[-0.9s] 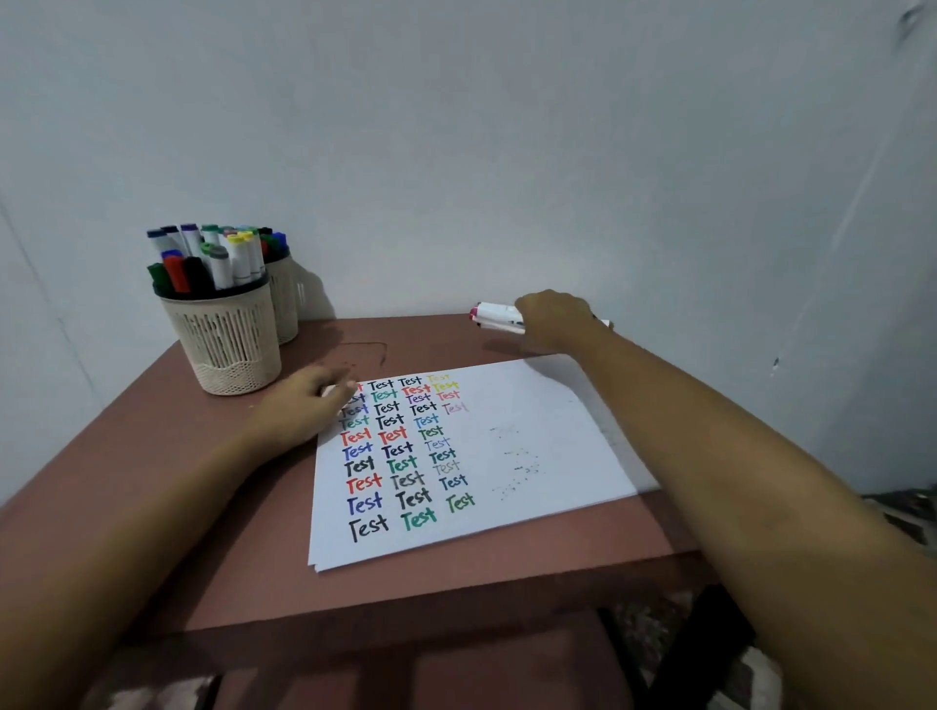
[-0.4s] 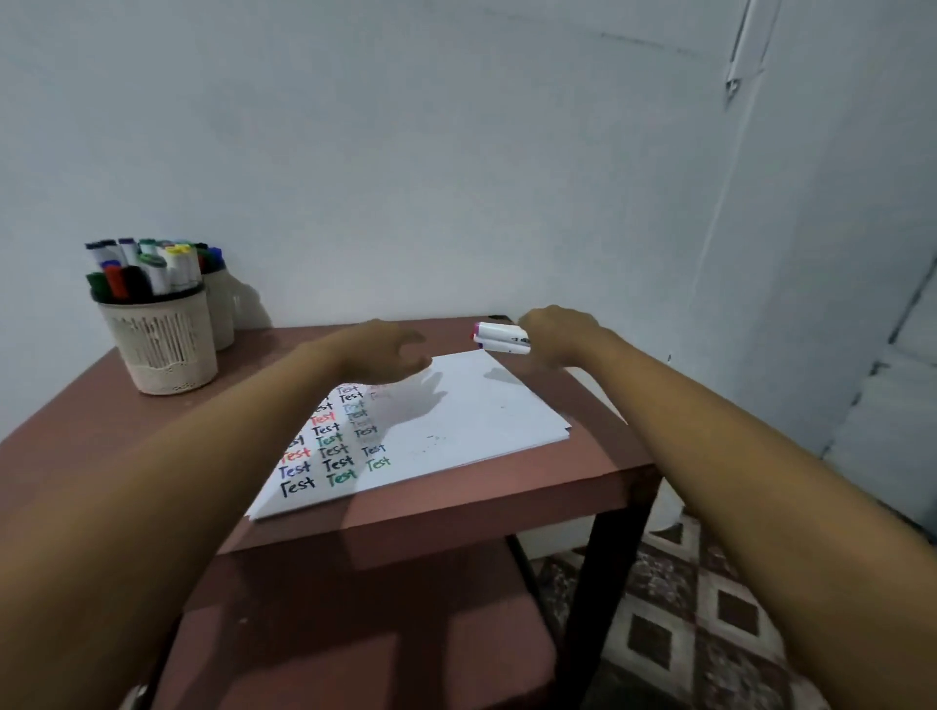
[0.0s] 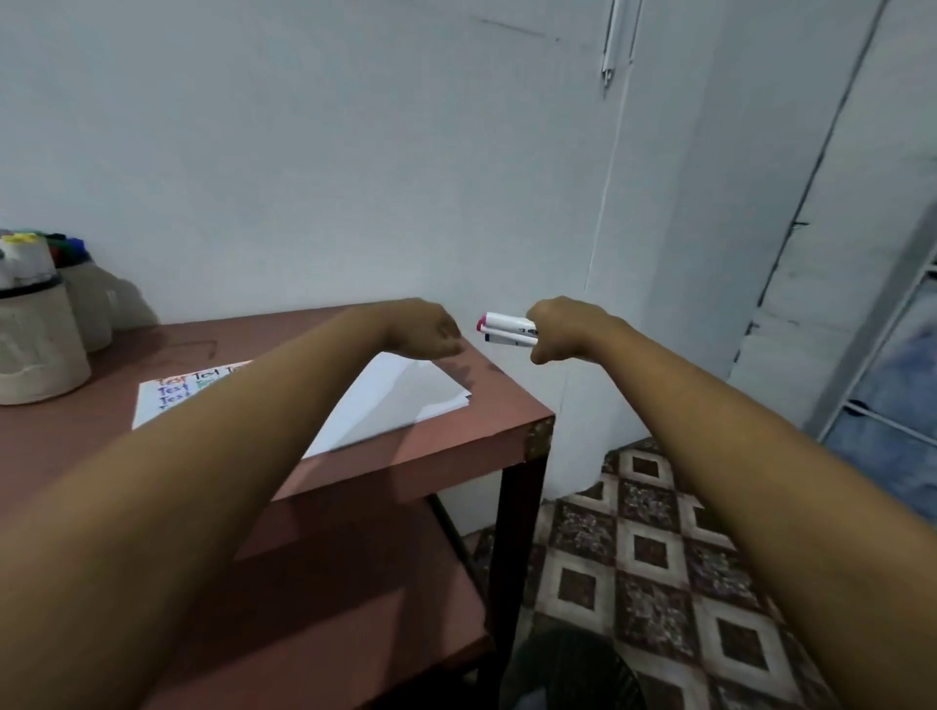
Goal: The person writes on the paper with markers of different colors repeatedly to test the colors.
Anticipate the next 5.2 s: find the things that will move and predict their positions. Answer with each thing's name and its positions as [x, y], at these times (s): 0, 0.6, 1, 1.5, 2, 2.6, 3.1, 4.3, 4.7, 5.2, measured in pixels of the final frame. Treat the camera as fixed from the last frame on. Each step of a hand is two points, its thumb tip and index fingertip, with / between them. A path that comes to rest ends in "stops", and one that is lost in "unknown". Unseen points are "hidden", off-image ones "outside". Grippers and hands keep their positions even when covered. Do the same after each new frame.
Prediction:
bunch of white markers: [518, 331] [701, 407] [693, 529] [620, 644] outside outside outside hidden hidden hidden
left hand: [460, 342]/[443, 351] [654, 409]/[641, 404] [652, 520]/[644, 516] [598, 632]/[581, 635] [566, 654]/[548, 663] [607, 590]/[592, 592] [656, 468]/[642, 455] [338, 329]/[337, 315] [195, 387]/[191, 374] [179, 398]/[182, 382]
right hand: [538, 354]/[536, 338] [724, 438]/[723, 421] [717, 560]/[722, 546] [649, 662]/[646, 644] [606, 672]/[606, 659] [645, 610]/[643, 596] [695, 491]/[696, 474] [423, 329]/[430, 331] [347, 359]/[346, 346] [412, 365]/[414, 366]

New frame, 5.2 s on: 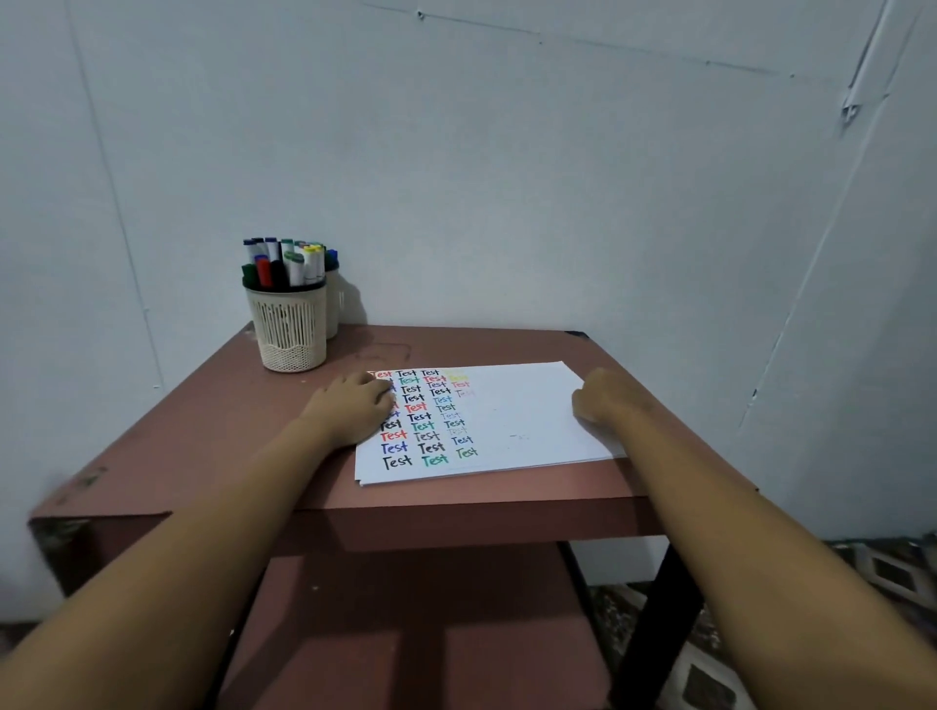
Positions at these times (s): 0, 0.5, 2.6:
stack of white paper with colorful "Test" writing: [483, 416] [488, 419] [463, 384]
left hand: [391, 390]/[391, 377] [391, 390]/[392, 375] [373, 347]/[362, 355]
right hand: [590, 400]/[588, 401] [588, 373]/[578, 341] [567, 364]/[568, 357]

